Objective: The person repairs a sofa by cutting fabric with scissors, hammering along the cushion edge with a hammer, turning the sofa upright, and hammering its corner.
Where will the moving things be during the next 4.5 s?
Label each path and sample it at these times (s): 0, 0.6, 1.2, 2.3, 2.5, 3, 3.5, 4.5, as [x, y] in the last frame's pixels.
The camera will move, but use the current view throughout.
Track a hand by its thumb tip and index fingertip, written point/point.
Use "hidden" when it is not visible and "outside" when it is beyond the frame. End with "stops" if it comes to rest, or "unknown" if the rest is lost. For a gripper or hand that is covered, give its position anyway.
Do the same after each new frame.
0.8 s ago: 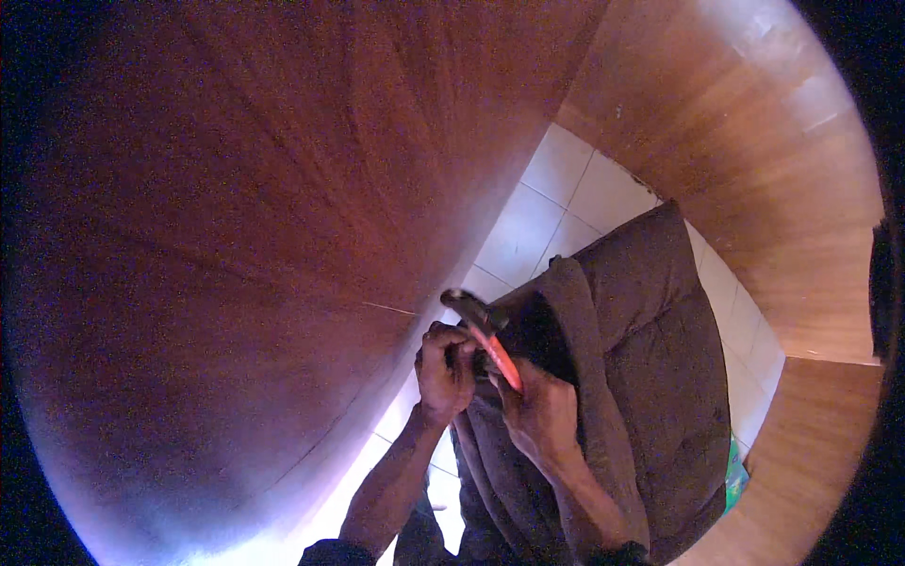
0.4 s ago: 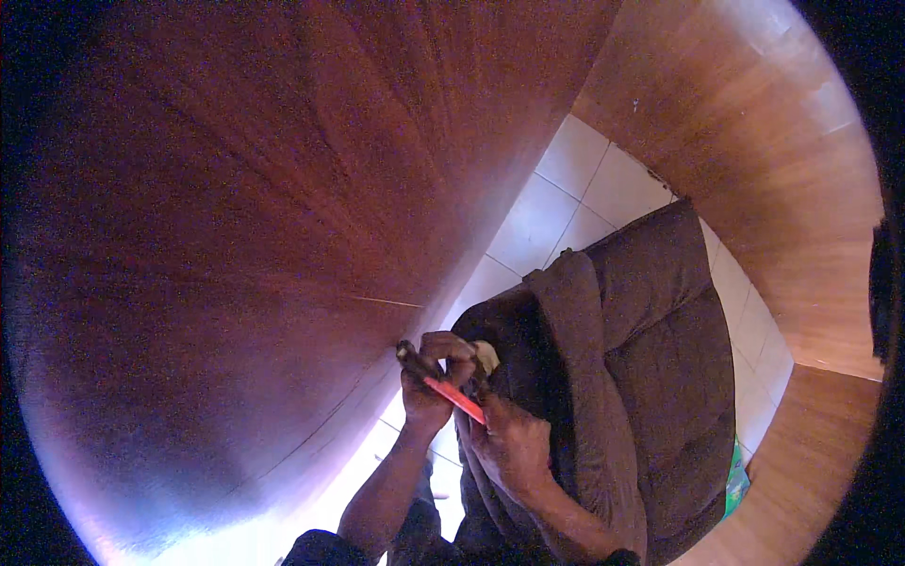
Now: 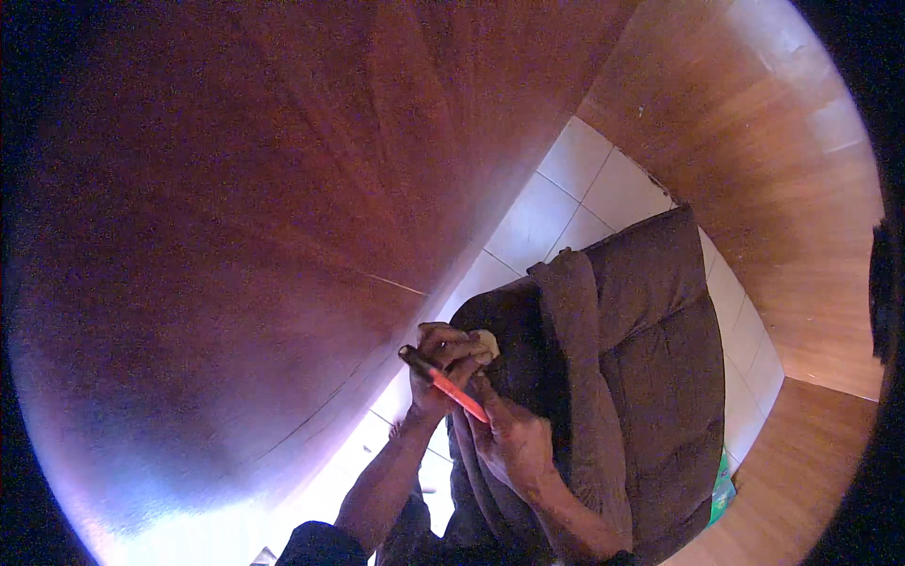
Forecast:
claw hammer with orange handle: [447, 385] [536, 383] [492, 397] [491, 400] [492, 389] [536, 411] [546, 401] [548, 385]
left hand: [482, 365]/[481, 355] [475, 347]/[476, 337] [468, 348]/[467, 328] [463, 346]/[471, 322] [460, 348]/[469, 323] [475, 359]/[476, 344] [479, 352]/[480, 335] [487, 322]/[483, 311]
right hand: [475, 421]/[479, 383] [527, 432]/[545, 397] [511, 452]/[518, 403] [517, 441]/[521, 406] [518, 437]/[520, 401] [542, 455]/[555, 422] [546, 449]/[560, 422] [513, 413]/[523, 397]

